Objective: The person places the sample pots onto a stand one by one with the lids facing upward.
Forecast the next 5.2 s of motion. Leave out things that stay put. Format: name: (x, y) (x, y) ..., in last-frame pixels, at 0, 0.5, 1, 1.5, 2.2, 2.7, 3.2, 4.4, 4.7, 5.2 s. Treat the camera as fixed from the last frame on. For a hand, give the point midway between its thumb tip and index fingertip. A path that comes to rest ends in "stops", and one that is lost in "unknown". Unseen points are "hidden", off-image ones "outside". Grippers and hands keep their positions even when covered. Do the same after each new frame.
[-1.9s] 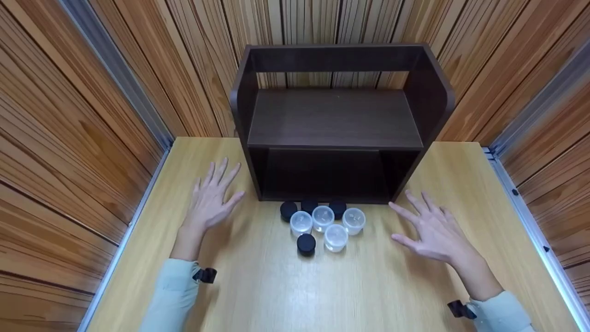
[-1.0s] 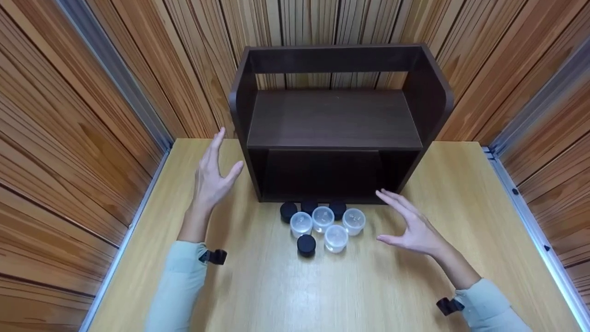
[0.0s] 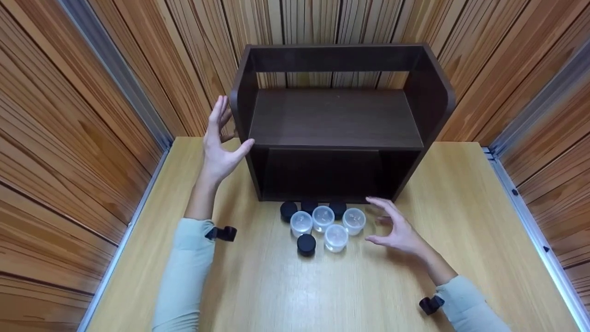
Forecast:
clear plastic sample pot: (354, 220) (354, 220) (353, 221) (353, 221) (356, 219) (359, 210) (360, 202) (339, 175) (331, 165) (322, 135)
right hand: (370, 219) (361, 222) (358, 226) (357, 226) (361, 223) (366, 214) (368, 206) (346, 181) (338, 170) (329, 138)

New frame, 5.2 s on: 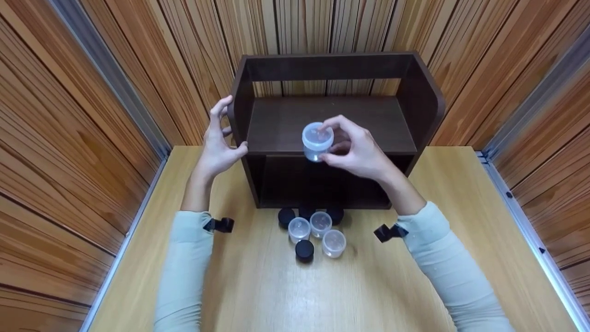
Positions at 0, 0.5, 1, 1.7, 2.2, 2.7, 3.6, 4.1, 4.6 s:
clear plastic sample pot: (317, 141) (306, 119) (295, 101) (282, 96) (281, 101) (278, 104) (273, 102) stops
right hand: (324, 144) (311, 121) (300, 103) (287, 97) (287, 103) (285, 105) (282, 106) (289, 107) (298, 111)

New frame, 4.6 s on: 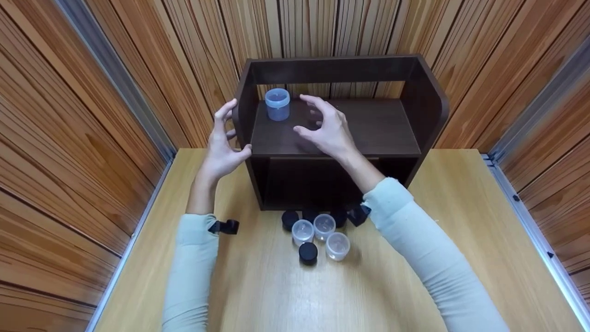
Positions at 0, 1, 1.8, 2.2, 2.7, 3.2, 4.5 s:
right hand: (302, 114) (327, 136) (347, 174) (357, 194) (367, 210) (366, 222) (348, 242)

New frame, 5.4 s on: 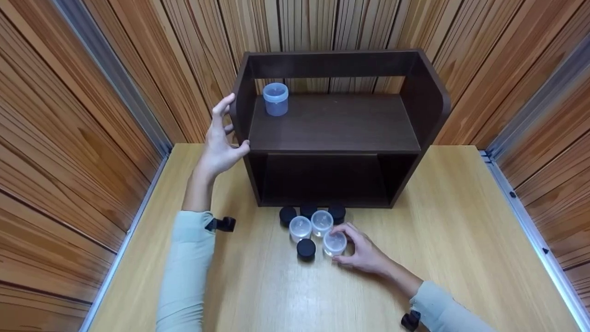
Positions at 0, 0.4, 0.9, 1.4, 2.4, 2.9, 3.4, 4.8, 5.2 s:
clear plastic sample pot: (335, 243) (334, 243) (335, 244) (336, 244) (339, 227) (341, 213) (336, 194) (313, 145) (303, 132)
right hand: (335, 247) (336, 248) (336, 247) (338, 249) (343, 232) (345, 219) (344, 201) (318, 149) (307, 135)

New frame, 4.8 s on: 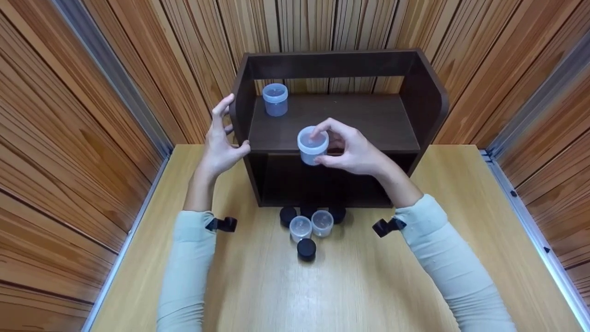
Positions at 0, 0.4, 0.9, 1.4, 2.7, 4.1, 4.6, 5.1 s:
clear plastic sample pot: (313, 145) (302, 132) (290, 119) (282, 111) (272, 124) stops
right hand: (318, 149) (307, 135) (293, 122) (284, 114) (277, 126) (293, 128) (310, 138) (315, 166)

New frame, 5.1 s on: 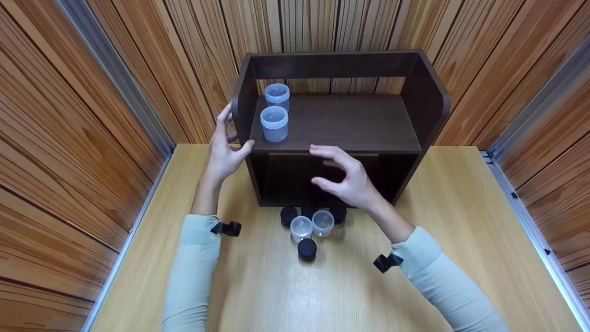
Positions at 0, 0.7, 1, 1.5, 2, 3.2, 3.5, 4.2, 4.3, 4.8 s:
clear plastic sample pot: (323, 223) (323, 223) (323, 223) (323, 223) (323, 223) (322, 223) (322, 227) (329, 236) stops
right hand: (317, 166) (328, 189) (333, 201) (342, 223) (342, 228) (328, 231) (326, 234) (330, 242) stops

